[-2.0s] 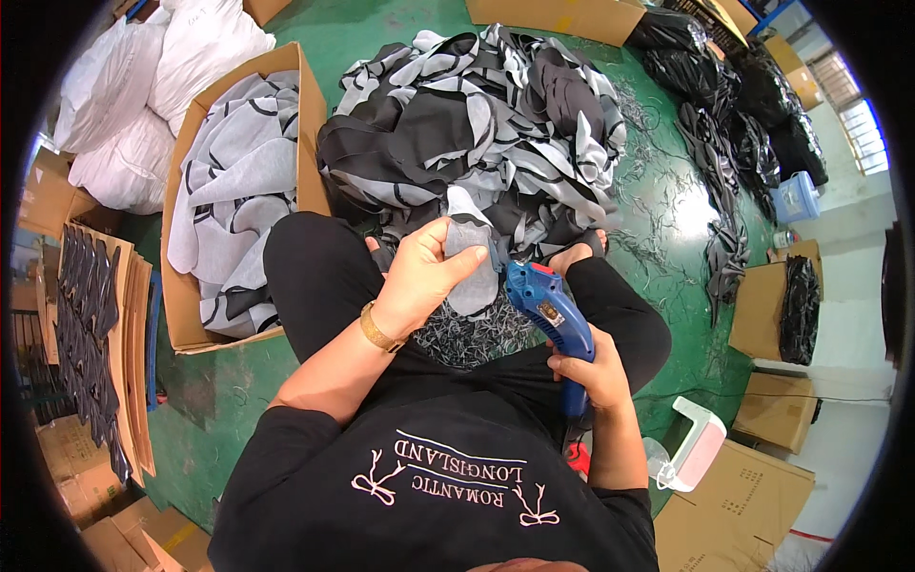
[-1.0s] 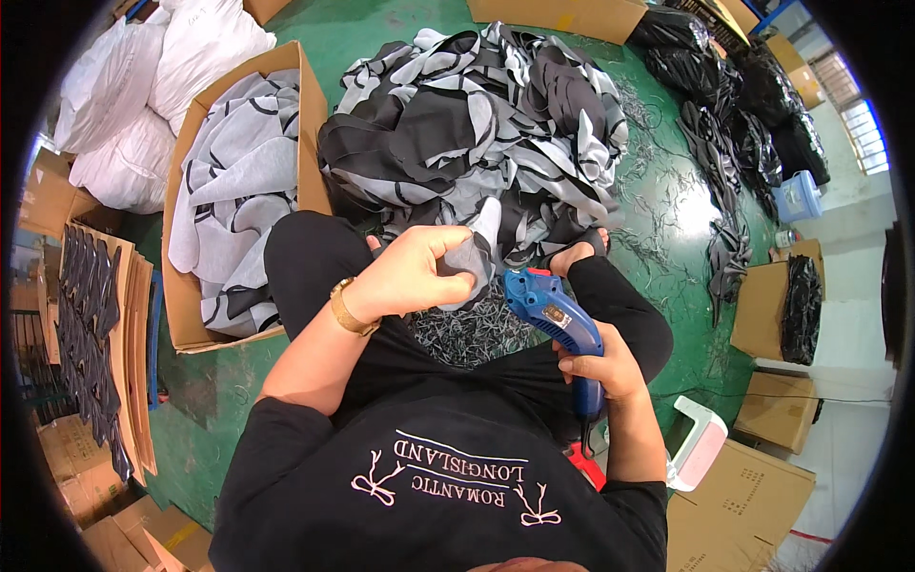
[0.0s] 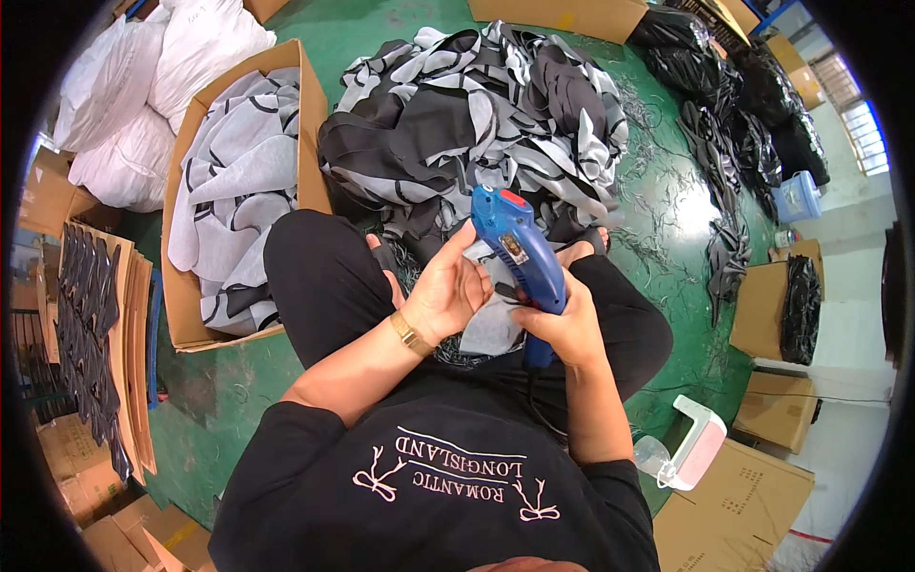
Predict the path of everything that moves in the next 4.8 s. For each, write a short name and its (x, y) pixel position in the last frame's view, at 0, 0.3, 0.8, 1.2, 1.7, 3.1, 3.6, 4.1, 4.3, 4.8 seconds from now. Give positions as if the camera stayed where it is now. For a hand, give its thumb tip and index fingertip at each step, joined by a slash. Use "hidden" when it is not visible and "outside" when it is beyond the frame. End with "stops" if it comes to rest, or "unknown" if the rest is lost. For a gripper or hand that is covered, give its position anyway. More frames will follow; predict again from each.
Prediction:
blue electric scissors: (520, 255) (556, 256) (558, 312) (562, 306) (571, 308) (554, 336) (554, 326) (559, 306) (579, 268) (544, 246)
gray fabric piece with black trim: (489, 303) (485, 258) (454, 226) (454, 228) (462, 239) (480, 262) (480, 253) (489, 262) (496, 268) (492, 297)
left hand: (471, 229)/(502, 240) (483, 230)/(496, 222) (488, 238)/(481, 212) (492, 249)/(483, 222) (491, 270)/(495, 255) (485, 251)/(499, 234) (489, 262)/(501, 237) (496, 276)/(509, 245) (503, 283)/(516, 254) (496, 271)/(504, 257)
right hand: (516, 315)/(521, 274) (550, 314)/(554, 281) (556, 363)/(557, 337) (561, 358)/(559, 333) (573, 358)/(571, 330) (562, 381)/(544, 364) (557, 377)/(540, 359) (563, 357)/(544, 342) (578, 325)/(562, 305) (536, 304)/(537, 279)

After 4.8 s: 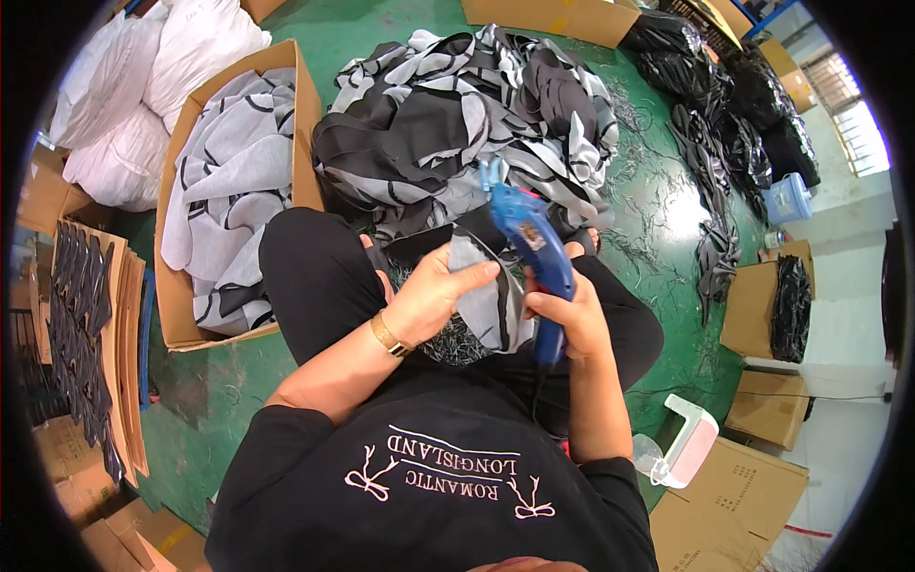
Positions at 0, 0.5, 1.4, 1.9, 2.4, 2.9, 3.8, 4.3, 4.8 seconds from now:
blue electric scissors: (538, 243) (565, 309) (549, 330) (558, 313) (546, 317) (544, 322) (610, 256) (641, 221) (648, 227)
gray fabric piece with black trim: (486, 293) (477, 275) (472, 272) (473, 261) (465, 255) (467, 286) (398, 228) hidden hidden
left hand: (491, 267)/(499, 254) (472, 249)/(475, 233) (478, 264)/(482, 238) (466, 249)/(473, 237) (471, 261)/(476, 244) (468, 287)/(469, 279) (321, 218)/(325, 205) (317, 172)/(322, 158) (504, 265)/(511, 246)
right hand: (530, 300)/(530, 276) (571, 355)/(557, 342) (555, 376)/(538, 362) (555, 362)/(552, 340) (546, 365)/(544, 341) (549, 369)/(539, 345) (604, 301)/(589, 280) (636, 260)/(623, 244) (650, 257)/(628, 249)

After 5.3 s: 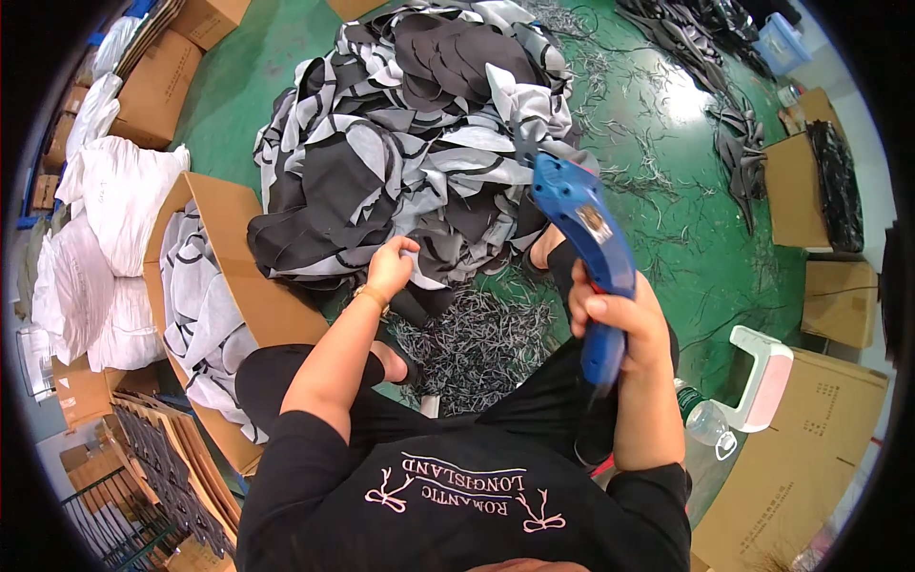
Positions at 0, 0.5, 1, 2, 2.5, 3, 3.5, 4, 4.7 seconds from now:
blue electric scissors: (595, 236) (507, 285) (582, 310) (644, 310) (691, 380) (639, 455) (495, 467) (485, 381) (476, 341)
gray fabric piece with black trim: (433, 257) (422, 395) (505, 397) (553, 378) (563, 427) (523, 489) (442, 528) (416, 483) (375, 425)
left hand: (402, 260)/(412, 250) (365, 357)/(359, 340) (271, 515)/(273, 506) outside outside outside outside (388, 415)/(408, 407) (363, 369)/(391, 359)
right hand: (594, 305)/(572, 274) (503, 325)/(496, 294) (591, 380)/(568, 322) (642, 373)/(629, 336) (665, 452)/(664, 379) (604, 520)/(616, 435) (506, 525)/(494, 455) (500, 449)/(489, 393) (470, 396)/(481, 349)

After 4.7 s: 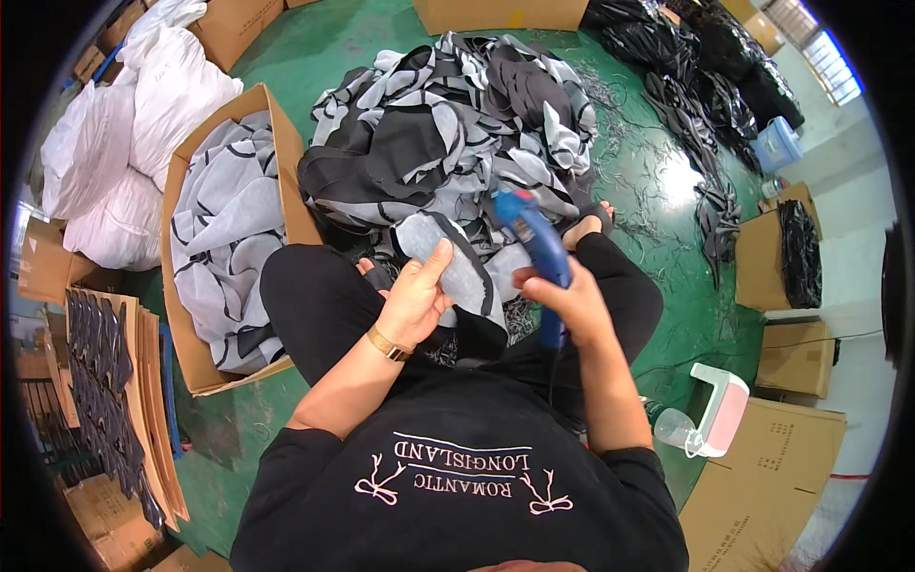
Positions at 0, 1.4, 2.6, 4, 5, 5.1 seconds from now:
blue electric scissors: (538, 243) (540, 299) (540, 298) (535, 305) (503, 225) (504, 236)
gray fabric piece with black trim: (457, 272) (437, 240) (441, 248) (438, 251) (479, 290) (477, 296)
left hand: (442, 241)/(463, 245) (460, 242)/(471, 247) (460, 272)/(465, 261) (448, 252)/(451, 241) (492, 292)/(494, 257) (488, 270)/(491, 246)
right hand: (526, 283)/(532, 260) (539, 344)/(542, 323) (543, 342)/(539, 322) (542, 353)/(538, 327) (497, 288)/(511, 254) (503, 295)/(511, 261)

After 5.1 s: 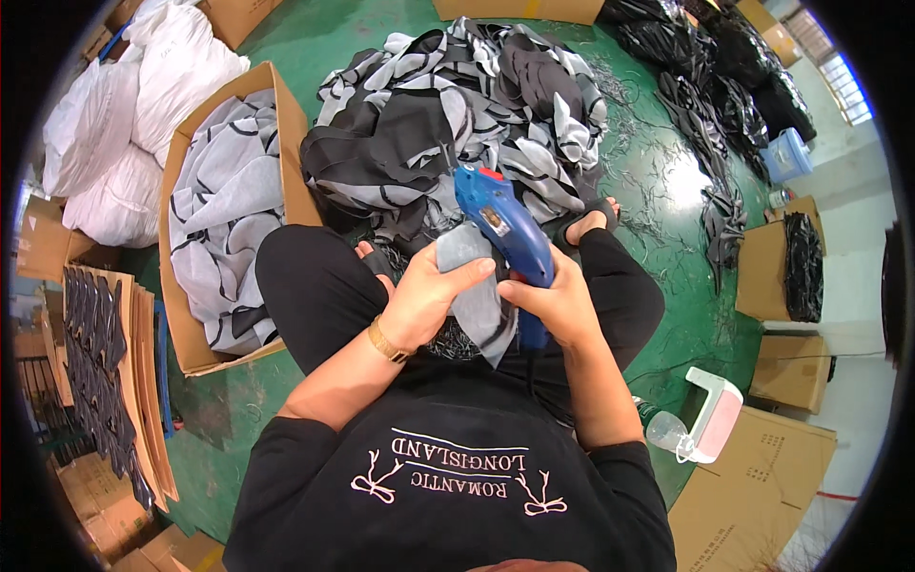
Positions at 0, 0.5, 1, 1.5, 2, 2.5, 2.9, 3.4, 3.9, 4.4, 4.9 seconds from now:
blue electric scissors: (508, 229) (550, 307) (544, 304) (553, 292) (547, 310) (546, 297) (570, 271) (546, 299) (548, 298) (543, 296) (509, 229)
gray fabric piece with black trim: (476, 289) (458, 266) (464, 273) (463, 257) (459, 271) (467, 275) (463, 256) (454, 244) (450, 244) (455, 248) (480, 285)
left hand: (489, 263)/(493, 238) (459, 221)/(477, 201) (473, 239)/(488, 212) (464, 232)/(479, 210) (469, 236)/(479, 211) (482, 255)/(488, 222) (459, 224)/(471, 213) (465, 235)/(463, 216) (468, 259)/(467, 239) (457, 287)/(460, 271) (485, 263)/(503, 255)
right hand: (502, 289)/(513, 254) (561, 353)/(544, 335) (554, 353)/(536, 336) (564, 345)/(547, 328) (561, 359)/(547, 344) (558, 351)/(540, 334) (565, 328)/(559, 304) (547, 350)/(547, 325) (553, 349)/(548, 321) (556, 345)/(543, 320) (508, 292)/(516, 261)

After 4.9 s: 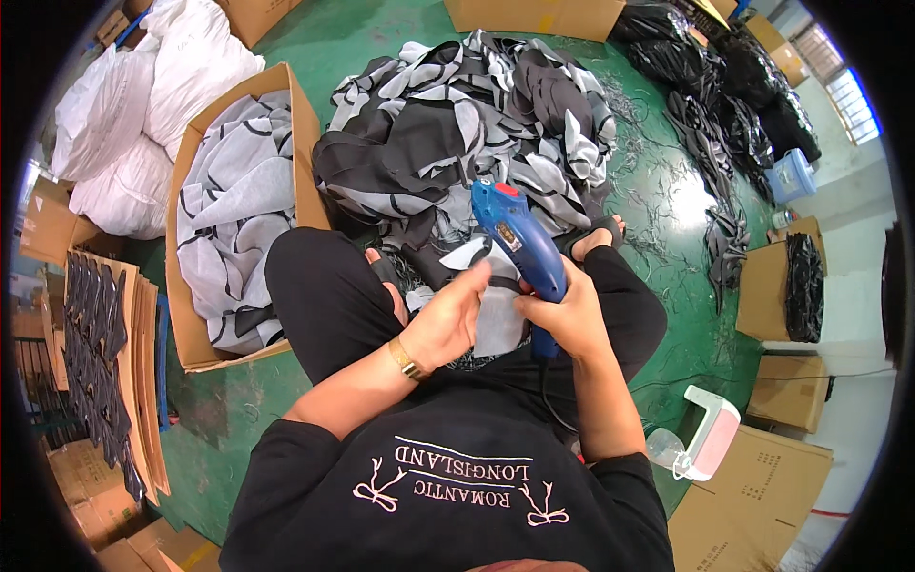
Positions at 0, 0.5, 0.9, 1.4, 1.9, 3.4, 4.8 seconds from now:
blue electric scissors: (520, 243) (535, 258) (564, 271) (554, 304) (558, 303) (553, 306) (558, 313)
gray fabric piece with black trim: (489, 297) (487, 280) (467, 250) (458, 242) (452, 239) (457, 247) (461, 254)
left hand: (496, 275)/(513, 268) (457, 234)/(489, 242) (459, 227)/(475, 225) (477, 239)/(478, 220) (474, 248)/(480, 227) (478, 248)/(478, 234) (481, 271)/(485, 251)
right hand: (517, 305)/(526, 275) (530, 317)/(536, 283) (559, 324)/(561, 298) (553, 355)/(551, 334) (561, 356)/(554, 336) (553, 357)/(552, 331) (561, 362)/(558, 338)

